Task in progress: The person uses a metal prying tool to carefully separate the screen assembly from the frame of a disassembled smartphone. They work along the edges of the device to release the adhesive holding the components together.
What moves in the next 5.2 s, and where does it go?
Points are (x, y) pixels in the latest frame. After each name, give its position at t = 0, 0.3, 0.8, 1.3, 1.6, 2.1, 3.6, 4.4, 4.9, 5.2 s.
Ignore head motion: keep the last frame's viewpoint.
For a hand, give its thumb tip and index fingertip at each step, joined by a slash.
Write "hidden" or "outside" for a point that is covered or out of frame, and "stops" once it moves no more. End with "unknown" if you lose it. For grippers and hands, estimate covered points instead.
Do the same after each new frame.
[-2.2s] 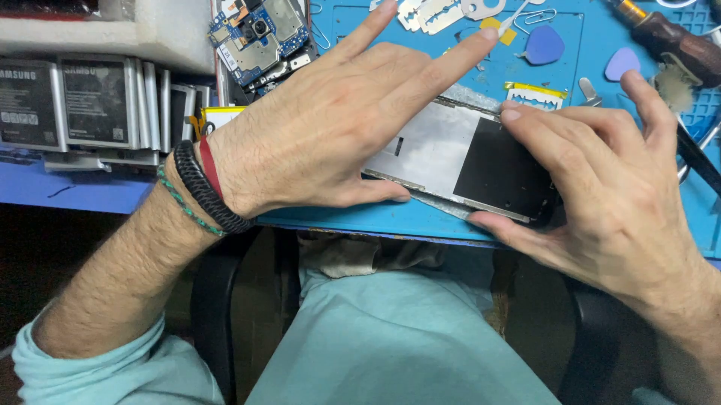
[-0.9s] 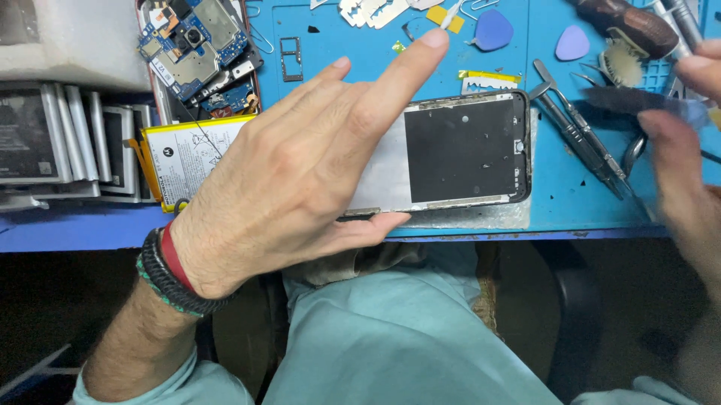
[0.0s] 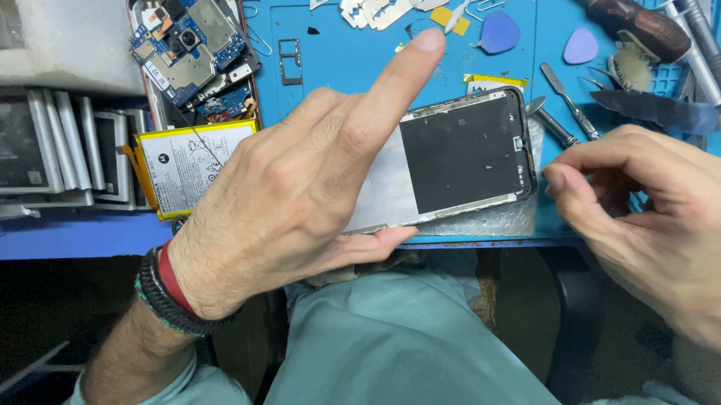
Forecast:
black and silver phone frame: (406, 166) (388, 161) (316, 94) (358, 92) (344, 97) (422, 101) (405, 186) (433, 172) (406, 197) (405, 195)
left hand: (400, 212)/(410, 76) (395, 203)/(384, 77) (375, 183)/(272, 26) (422, 171)/outside (404, 177)/outside (484, 156)/(369, 25) (403, 247)/(338, 138) (275, 233)/(228, 185) (441, 246)/(445, 215) (451, 252)/(447, 211)
right hand: (550, 167)/(556, 176) (580, 180)/(584, 188) (516, 160)/(513, 151) (530, 133)/(528, 116) (552, 79)/(566, 69) (497, 228)/(525, 109) (515, 230)/(528, 163) (543, 215)/(543, 163) (507, 251)/(514, 196) (632, 170)/(634, 153)

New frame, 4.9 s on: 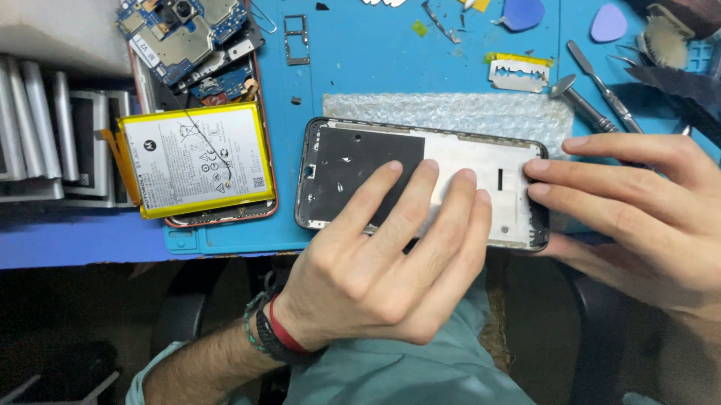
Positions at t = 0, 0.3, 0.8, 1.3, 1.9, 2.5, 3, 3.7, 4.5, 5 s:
black and silver phone frame: (422, 186) (424, 179) (421, 169) (408, 172) (404, 164) stops
flat metal prying tool: (609, 98) (609, 98) (617, 95) (653, 184) (495, 151) (482, 152) (458, 142) (436, 139) (438, 139) (431, 132)
left hand: (474, 232)/(473, 200) (483, 241)/(472, 197) (497, 217)/(489, 187) (464, 205)/(468, 176) (442, 215)/(459, 164) (437, 204)/(452, 158) (435, 214)/(453, 163) (434, 208)/(451, 160) (435, 215)/(454, 161) (441, 215)/(460, 161)
right hand: (535, 247)/(541, 184) (653, 162)/(650, 147) (631, 132)/(639, 108) (648, 123)/(643, 104) (601, 219)/(573, 169) (550, 182)/(537, 158) (532, 164)/(529, 149) (541, 181)/(519, 147) (536, 170)/(517, 148) (528, 170)/(518, 149)

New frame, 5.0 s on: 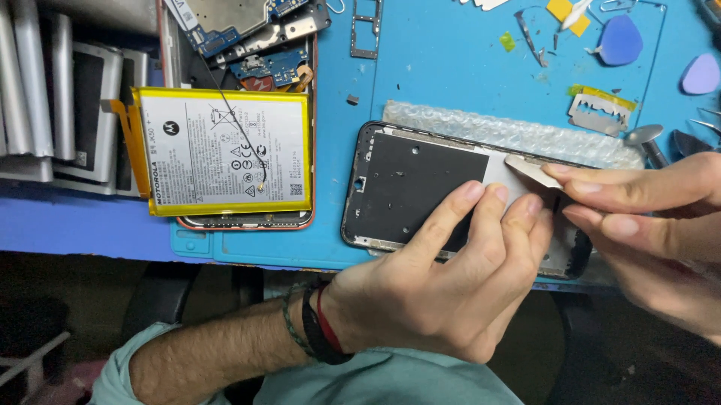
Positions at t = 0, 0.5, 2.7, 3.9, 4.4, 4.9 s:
flat metal prying tool: (586, 202) (579, 202) hidden (553, 226) (662, 99) (635, 135)
left hand: (523, 271)/(545, 209) (530, 273)/(549, 211) (521, 247)/(536, 218) (507, 290)/(530, 223) (525, 263)/(536, 221) (528, 261)/(545, 212)
right hand: (583, 214)/(578, 191) (579, 216)/(574, 193) (686, 104)/(664, 55) (548, 174)/(546, 157) (673, 123)/(641, 137) unknown

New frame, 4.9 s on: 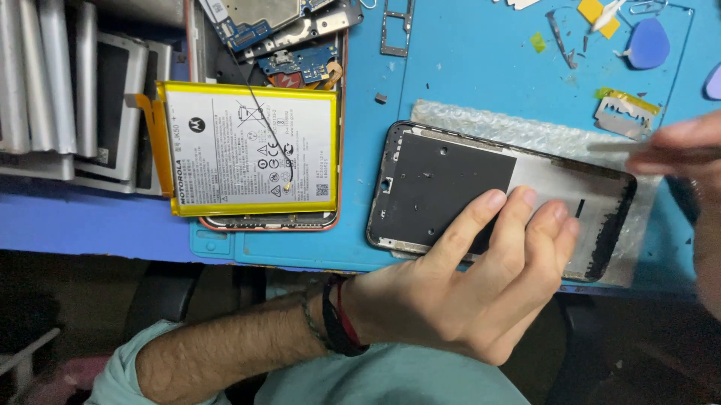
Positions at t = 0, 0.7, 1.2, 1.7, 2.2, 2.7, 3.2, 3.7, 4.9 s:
flat metal prying tool: (643, 138) (598, 203) (605, 198) (605, 197) (601, 200) (608, 203) (600, 195) (591, 188) (590, 184)
left hand: (555, 267)/(570, 218) (555, 259)/(567, 211) (552, 263)/(568, 215) (551, 263)/(569, 214) (554, 257)/(567, 210) (553, 274)/(575, 214) (547, 285)/(571, 216) (544, 272)/(561, 210) (543, 279)/(566, 211)

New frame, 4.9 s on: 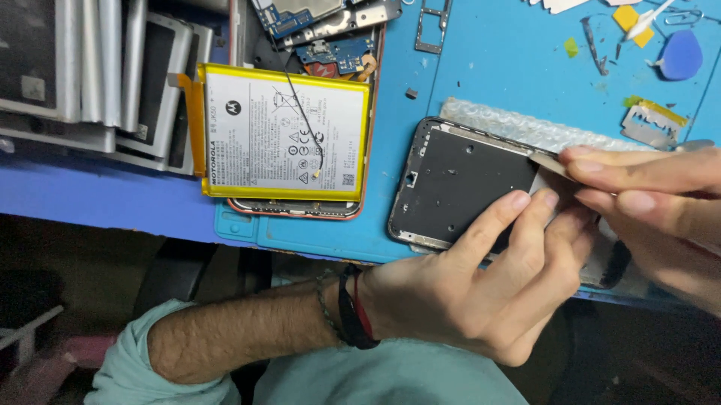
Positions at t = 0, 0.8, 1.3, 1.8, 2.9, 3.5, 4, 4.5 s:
flat metal prying tool: (608, 194) (604, 203) (608, 202) (611, 204) (599, 204) (605, 202) (622, 197) (627, 187)
left hand: (565, 282)/(591, 217) (564, 284)/(585, 218) (563, 292)/(591, 221) (563, 292)/(593, 221) (559, 293)/(581, 224) (560, 294)/(584, 225) (557, 293)/(587, 224) (552, 296)/(583, 228)
right hand: (621, 204)/(590, 175) (601, 203)/(592, 173) (601, 200)/(587, 175) (609, 209)/(587, 177) (597, 198)/(589, 175) (593, 201)/(577, 175) (608, 192)/(586, 170) (614, 185)/(594, 173)

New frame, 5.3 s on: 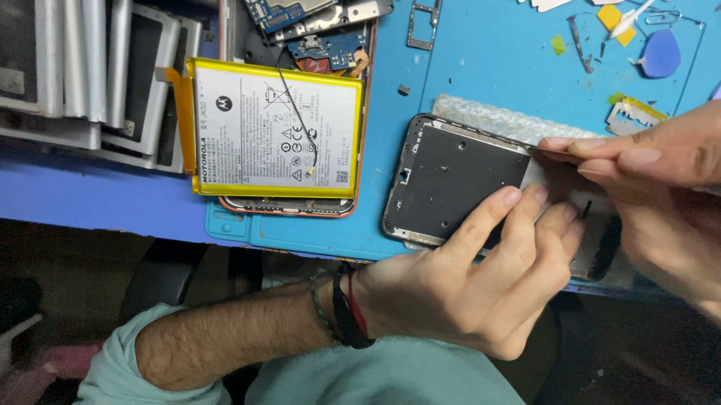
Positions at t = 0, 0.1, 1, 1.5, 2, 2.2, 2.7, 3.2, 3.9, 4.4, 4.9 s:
flat metal prying tool: (603, 162) (616, 170) (608, 167) (619, 179) (605, 174) (589, 175) (587, 159) (625, 183) (583, 165) (587, 167) (581, 170)
left hand: (554, 270)/(577, 212) (556, 268)/(575, 213) (554, 268)/(568, 208) (547, 276)/(568, 212) (547, 279)/(573, 208) (543, 274)/(560, 213) (548, 273)/(562, 211) (562, 248)/(568, 209) (547, 275)/(569, 206) (546, 276)/(566, 208) (546, 280)/(566, 214)
right hand: (609, 167)/(596, 165) (621, 170)/(635, 174) (616, 173)/(636, 178) (631, 199)/(652, 184) (624, 196)/(612, 179) (620, 199)/(591, 173) (625, 174)/(596, 162) (632, 205)/(658, 198) (605, 182)/(583, 167) (606, 189)/(584, 167) (588, 176)/(583, 169)

